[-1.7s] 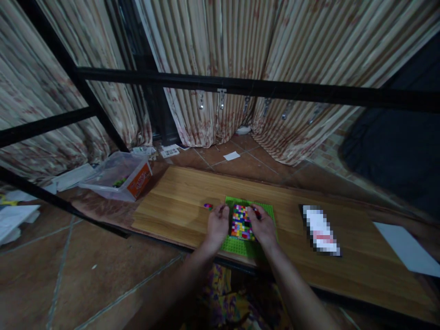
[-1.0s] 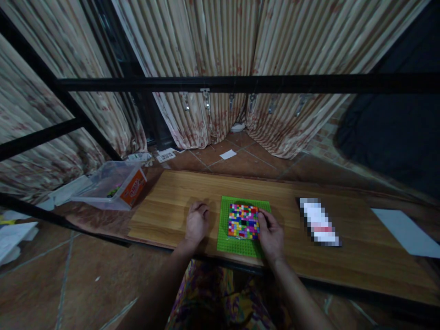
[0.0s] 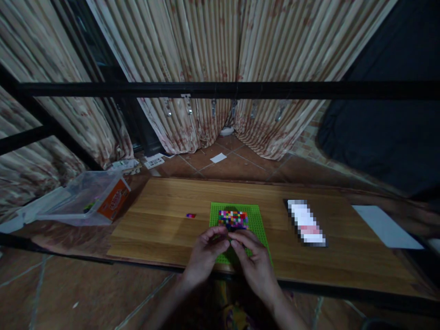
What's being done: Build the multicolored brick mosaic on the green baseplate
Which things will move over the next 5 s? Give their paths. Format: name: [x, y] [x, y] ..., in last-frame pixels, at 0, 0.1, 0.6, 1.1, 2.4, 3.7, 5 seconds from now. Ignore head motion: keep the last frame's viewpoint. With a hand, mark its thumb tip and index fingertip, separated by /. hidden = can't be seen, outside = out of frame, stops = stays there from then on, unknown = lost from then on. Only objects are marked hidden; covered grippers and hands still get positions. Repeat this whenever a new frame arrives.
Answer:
left hand: [229, 242]/[226, 231] [232, 243]/[228, 232] [216, 224]/[215, 219] [222, 220]/[221, 211] [227, 219]/[228, 211] [194, 224]/[198, 214] [222, 216]/[225, 209]
right hand: [235, 242]/[229, 234] [234, 245]/[227, 238] [236, 224]/[233, 222] [230, 220]/[231, 218] [233, 220]/[231, 217] [247, 220]/[247, 214] [236, 227]/[232, 218]

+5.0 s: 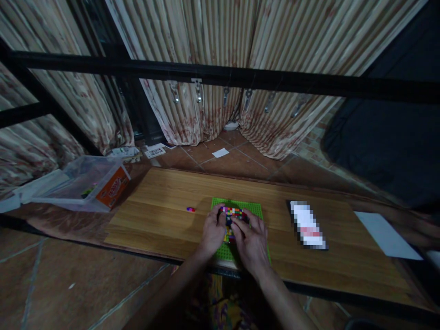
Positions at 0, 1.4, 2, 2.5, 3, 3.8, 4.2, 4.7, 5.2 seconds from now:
small red brick: [188, 209] [188, 209] [188, 209] [188, 209] [188, 209] [203, 216] [221, 246] [248, 238] [242, 223]
left hand: [223, 213]/[226, 205] [231, 204]/[229, 197] [230, 202]/[223, 193] [247, 204]/[248, 196] [244, 202]/[244, 192] [200, 217]/[203, 217] [225, 250]/[221, 253] [207, 231]/[211, 230] [198, 211]/[202, 212]
right hand: [237, 224]/[233, 215] [225, 213]/[226, 198] [221, 210]/[221, 200] [216, 190]/[212, 180] [216, 196]/[211, 194] [221, 212]/[217, 207] [221, 246]/[221, 249] [253, 242]/[247, 239] [245, 224]/[241, 223]

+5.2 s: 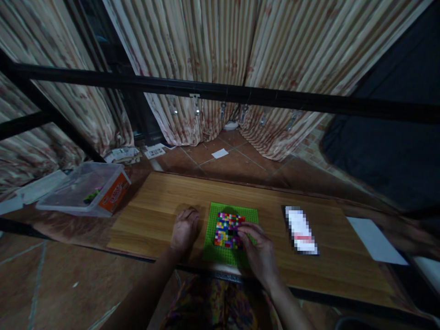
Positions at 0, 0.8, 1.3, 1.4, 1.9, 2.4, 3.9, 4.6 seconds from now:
small red brick: [239, 231] [230, 225] [231, 225] [231, 225] [230, 225] [231, 222] hidden hidden
right hand: [241, 233]/[237, 231] [233, 227]/[233, 224] [233, 225]/[235, 221] stops

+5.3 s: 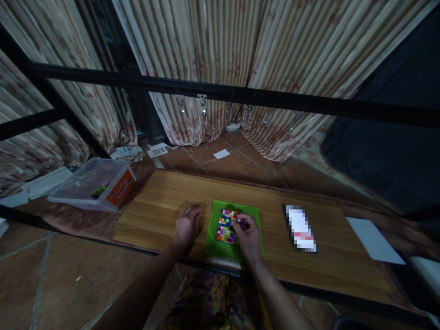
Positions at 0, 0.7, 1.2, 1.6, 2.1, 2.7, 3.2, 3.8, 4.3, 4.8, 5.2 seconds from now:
small pink brick: hidden [226, 239] [230, 245] [242, 237] [247, 231] [236, 235] [236, 241] [236, 241] [238, 223] [234, 222] hidden
left hand: [198, 215]/[202, 212] [225, 242]/[226, 225] [228, 247]/[226, 236] [198, 227]/[203, 226] [203, 224]/[209, 217] [237, 236]/[237, 243] [237, 239]/[233, 247] [238, 239]/[236, 248] [223, 220]/[223, 211] [227, 221]/[228, 207] [230, 221]/[228, 208]
right hand: [235, 222]/[236, 218] [227, 244]/[225, 238] [235, 243]/[233, 245] [244, 238]/[240, 237] [249, 233]/[247, 233] [240, 236]/[235, 238] [239, 245]/[234, 238] [240, 245]/[235, 241] [242, 224]/[238, 223] [237, 221]/[235, 222] [237, 221]/[238, 220]

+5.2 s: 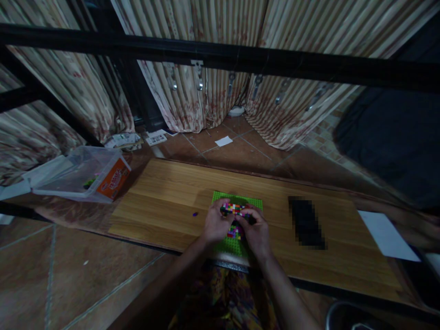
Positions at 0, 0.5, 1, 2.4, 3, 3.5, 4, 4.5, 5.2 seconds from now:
small purple brick: [195, 214] [195, 214] [195, 214] [195, 214] [207, 222] [219, 231] [230, 225] [241, 219] [238, 218]
left hand: [231, 215]/[229, 201] [232, 214]/[230, 201] [232, 215]/[231, 202] [234, 214]/[231, 202] [192, 220]/[196, 215] [215, 235]/[221, 234] [234, 252]/[232, 246] [221, 214]/[220, 203] [233, 216]/[233, 200]
right hand: [238, 215]/[240, 214] [240, 215]/[240, 213] [239, 215]/[240, 213] [243, 215]/[240, 212] [242, 219]/[240, 212] [230, 243]/[224, 234] [235, 256]/[229, 250] [244, 221]/[241, 218] [241, 218]/[240, 214]

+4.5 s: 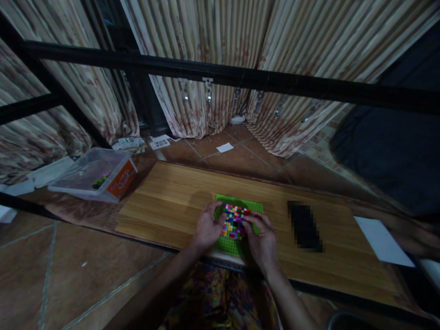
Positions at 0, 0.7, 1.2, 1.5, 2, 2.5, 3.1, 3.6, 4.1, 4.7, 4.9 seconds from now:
left hand: [224, 215]/[223, 204] [235, 217]/[235, 202] [237, 216]/[238, 205] [237, 215]/[238, 205] [237, 216]/[238, 206] [237, 214]/[238, 206] [239, 215]/[238, 209] [230, 207]/[234, 203] [231, 206]/[234, 206] [228, 203]/[232, 203] [228, 203]/[233, 202]
right hand: [246, 221]/[243, 219] [242, 219]/[242, 215] [244, 219]/[243, 212] [244, 217]/[244, 212] [243, 217]/[243, 212] [244, 217]/[244, 210] [244, 209]/[244, 207] [249, 209]/[246, 208] [248, 208]/[244, 209] [240, 205]/[237, 209] [241, 205]/[237, 209]

